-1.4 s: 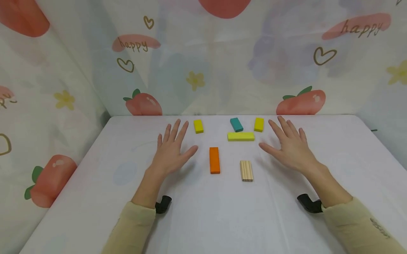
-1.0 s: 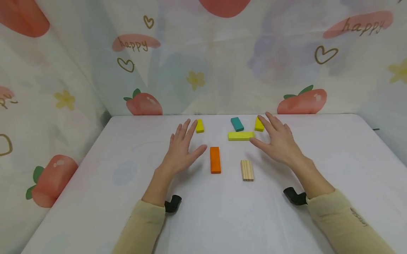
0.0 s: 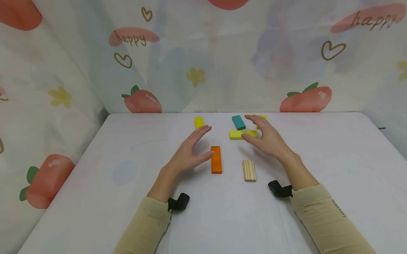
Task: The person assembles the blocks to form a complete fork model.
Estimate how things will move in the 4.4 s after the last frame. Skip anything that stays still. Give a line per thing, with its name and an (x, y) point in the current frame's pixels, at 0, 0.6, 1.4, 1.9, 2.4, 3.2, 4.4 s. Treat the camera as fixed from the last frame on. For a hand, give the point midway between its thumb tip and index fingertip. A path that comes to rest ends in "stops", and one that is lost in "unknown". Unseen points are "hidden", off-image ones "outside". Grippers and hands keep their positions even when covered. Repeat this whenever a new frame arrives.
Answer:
left hand: (220, 139) (221, 146) (223, 155) (223, 158) (223, 160) (223, 161) (230, 158)
right hand: (251, 126) (252, 128) (255, 134) (256, 135) (257, 136) (257, 136) (253, 134)

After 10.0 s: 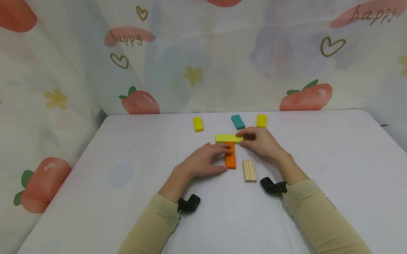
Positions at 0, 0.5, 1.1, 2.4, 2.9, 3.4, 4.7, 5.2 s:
right hand: (245, 139) (246, 139) (246, 139) (247, 139) (246, 139) (248, 135) (252, 141) (253, 148)

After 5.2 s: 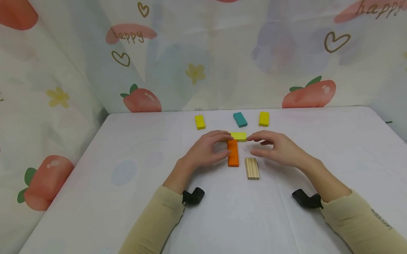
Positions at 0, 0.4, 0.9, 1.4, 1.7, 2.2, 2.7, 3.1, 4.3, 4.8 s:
striped natural wood block: (252, 168) (252, 168) (252, 168) (252, 168) (252, 168) (252, 168) (252, 168) (252, 167) (244, 173) (238, 179)
right hand: (256, 146) (256, 151) (257, 160) (257, 167) (257, 169) (257, 170) (257, 169) (257, 168) (250, 174) (244, 180)

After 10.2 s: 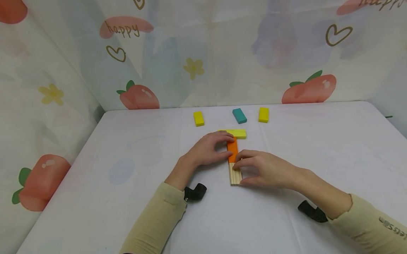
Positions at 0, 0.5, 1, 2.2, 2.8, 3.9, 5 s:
right hand: (244, 176) (244, 177) (245, 166) (253, 138) (261, 121) (265, 109) (270, 111)

